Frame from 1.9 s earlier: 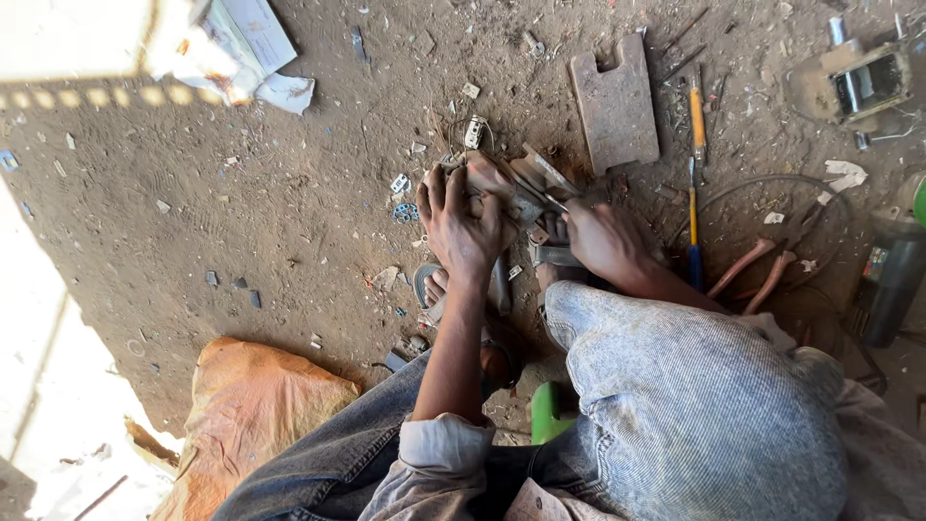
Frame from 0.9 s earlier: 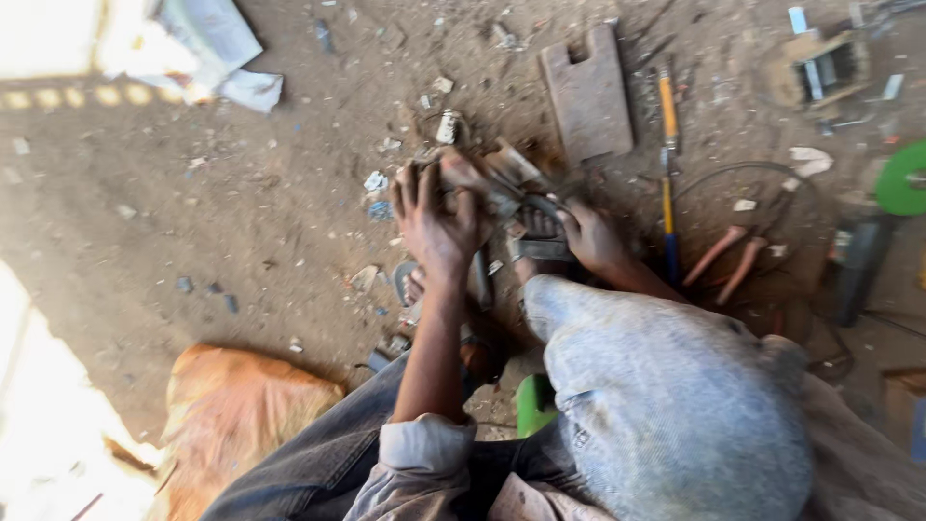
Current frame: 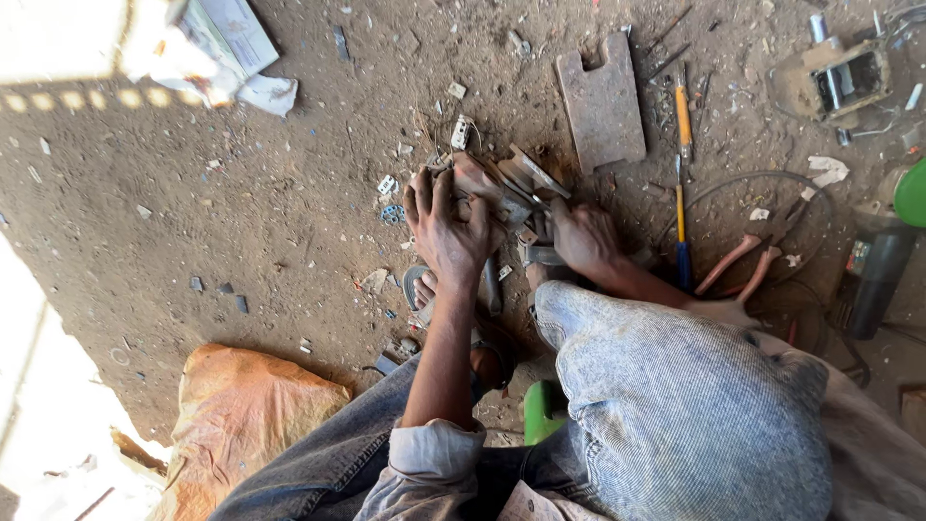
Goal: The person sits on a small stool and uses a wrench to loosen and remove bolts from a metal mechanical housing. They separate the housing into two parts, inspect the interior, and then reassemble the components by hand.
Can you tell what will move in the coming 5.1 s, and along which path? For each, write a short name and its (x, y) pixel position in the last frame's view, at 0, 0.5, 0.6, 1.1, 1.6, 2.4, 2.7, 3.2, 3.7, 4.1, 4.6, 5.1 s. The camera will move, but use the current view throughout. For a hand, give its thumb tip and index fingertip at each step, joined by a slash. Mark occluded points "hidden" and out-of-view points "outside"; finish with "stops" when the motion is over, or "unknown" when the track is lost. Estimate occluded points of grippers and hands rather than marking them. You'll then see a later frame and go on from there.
metal mechanical housing with pulley: (493, 195) (494, 196) (497, 197) (496, 201) (496, 200) (495, 201) (493, 200) (492, 200) (492, 198) (490, 219) (473, 182) (467, 189)
small steel wrench: (535, 198) (567, 214) (564, 215) (541, 200) (549, 211) (572, 193) (573, 193) (572, 192) (617, 202) (565, 183) (574, 170) (516, 152)
left hand: (473, 200)/(442, 172) (475, 202)/(444, 173) (476, 202)/(443, 173) (477, 204)/(444, 178) (476, 205)/(446, 179) (478, 204)/(445, 176) (476, 205)/(443, 176) (473, 208)/(443, 178) (482, 208)/(416, 169) (466, 206)/(421, 195) (502, 218)/(410, 201) (504, 218)/(411, 199)
right hand: (554, 217)/(559, 209) (586, 232)/(591, 234) (582, 235)/(585, 235) (565, 210)/(559, 213) (562, 224)/(563, 214) (546, 206)/(545, 199) (542, 205)/(540, 198) (536, 201)/(533, 198) (590, 199)/(590, 197) (553, 193)/(555, 193) (578, 188)/(576, 172) (534, 149)/(532, 158)

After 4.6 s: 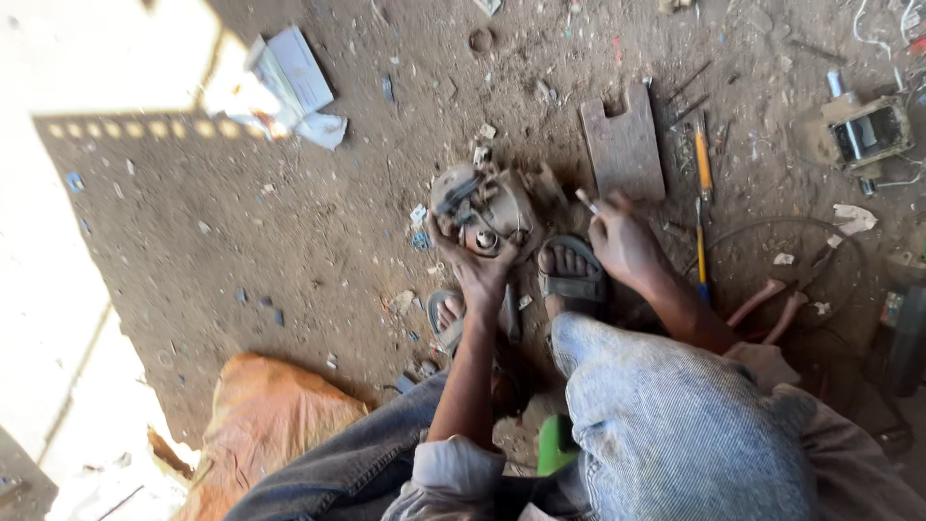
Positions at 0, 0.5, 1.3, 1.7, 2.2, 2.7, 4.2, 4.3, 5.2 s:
metal mechanical housing with pulley: (495, 207) (489, 213) (499, 213) (494, 210) (494, 210) (493, 210) (483, 217) stops
small steel wrench: (590, 204) (536, 184) (508, 174) (520, 175) (535, 177) hidden (524, 184) stops
right hand: (594, 221)/(592, 206) (554, 181)/(551, 189) (520, 175)/(529, 160) (553, 176)/(552, 182) (552, 175)/(554, 179) (545, 158)/(545, 162) (546, 179)/(524, 184) (532, 191)/(535, 192) (533, 198)/(535, 190)

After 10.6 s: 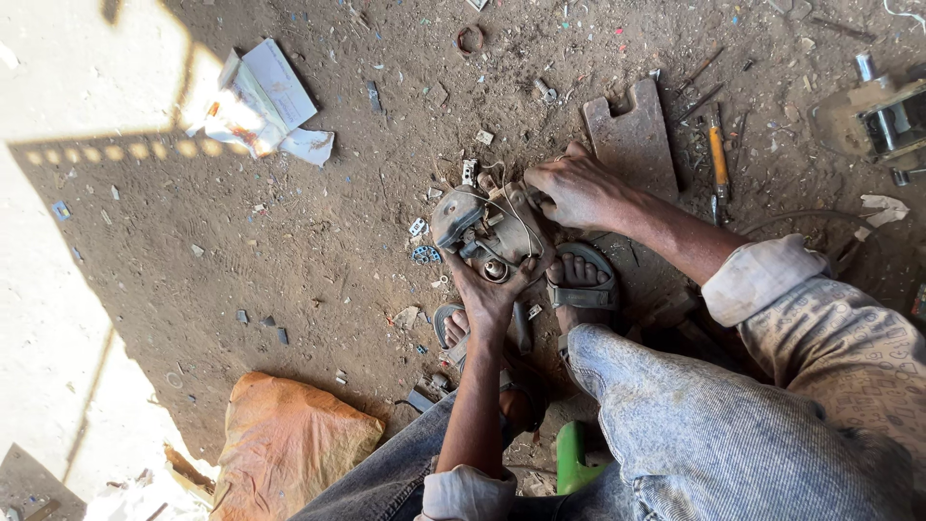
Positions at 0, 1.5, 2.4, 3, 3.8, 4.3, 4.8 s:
metal mechanical housing with pulley: (492, 232) (494, 233) (491, 232) (492, 232) (497, 228) (518, 258) (532, 248)
small steel wrench: (538, 197) (540, 196) (541, 196) (541, 199) (603, 236) (577, 232) (607, 248)
left hand: (536, 265)/(442, 241) (534, 266)/(443, 244) (533, 268)/(443, 239) (534, 267)/(440, 243) (504, 256)/(428, 244) (466, 230)/(458, 247) (538, 246)/(478, 211)
right hand: (549, 207)/(548, 195) (551, 208)/(550, 195) (547, 208)/(548, 196) (547, 209)/(543, 203) (598, 239)/(598, 231) (591, 245)/(599, 232) (633, 272)/(625, 254)

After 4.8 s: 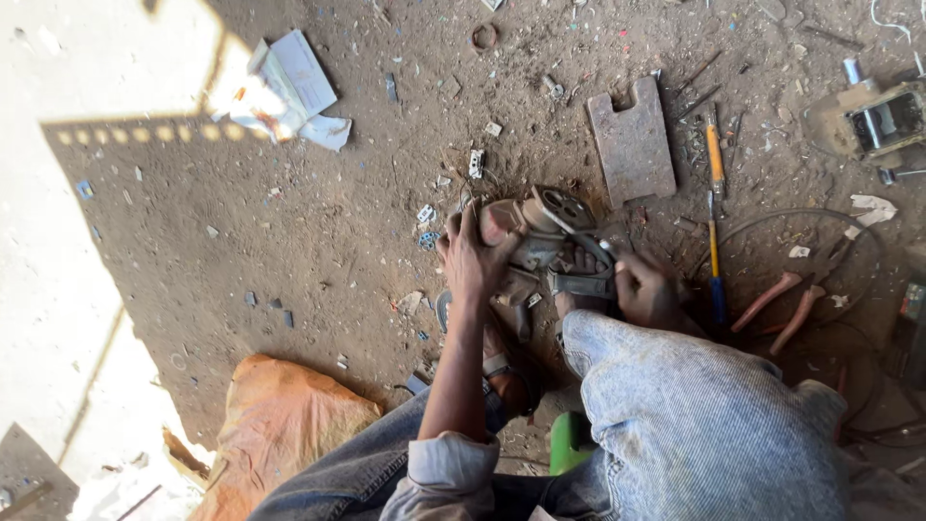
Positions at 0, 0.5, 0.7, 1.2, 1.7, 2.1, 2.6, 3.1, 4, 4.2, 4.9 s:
small steel wrench: (596, 245) (576, 243) (574, 242) (580, 236) (574, 243) (575, 240) (609, 238) (598, 220) (577, 243) stops
right hand: (620, 267)/(613, 250) (581, 255)/(580, 239) (578, 252)/(578, 238) (591, 239)/(586, 234) (580, 258)/(577, 235) (592, 255)/(583, 243) (581, 244)/(581, 238) (565, 232)/(566, 227) (577, 250)/(575, 238) (579, 257)/(580, 259) (586, 254)/(577, 243)

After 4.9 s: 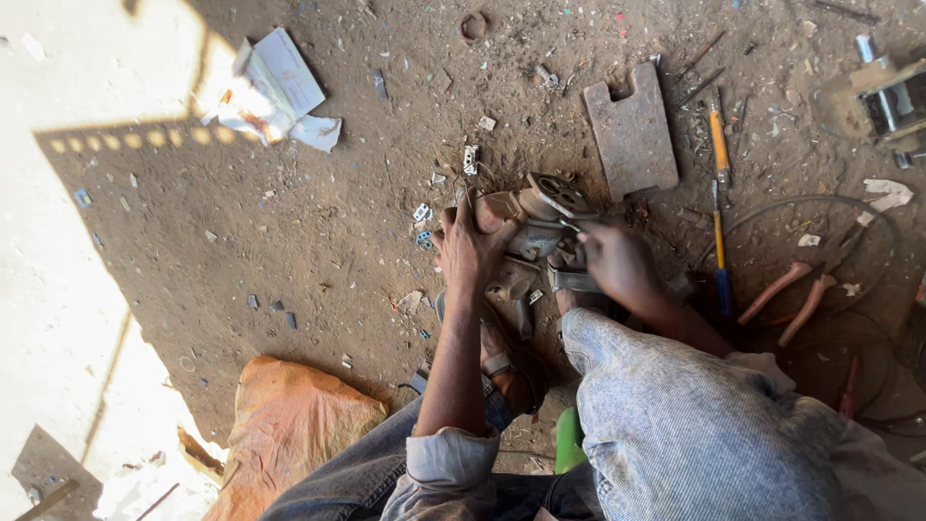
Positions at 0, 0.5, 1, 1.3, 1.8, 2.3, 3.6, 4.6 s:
small steel wrench: (574, 227) (585, 231) (583, 223) (595, 228) (574, 223) (590, 224) (584, 230) (597, 228)
left hand: (527, 225)/(470, 191) (529, 219)/(469, 183) (530, 225)/(469, 192) (529, 223)/(470, 187) (528, 221)/(468, 186) (528, 223)/(468, 185) (505, 200)/(466, 184) (504, 199)/(466, 186)
right hand: (589, 243)/(580, 232) (591, 244)/(587, 231) (589, 234)/(583, 226) (598, 237)/(591, 222) (576, 231)/(575, 224) (596, 237)/(593, 231) (587, 239)/(586, 230) (602, 235)/(598, 221)

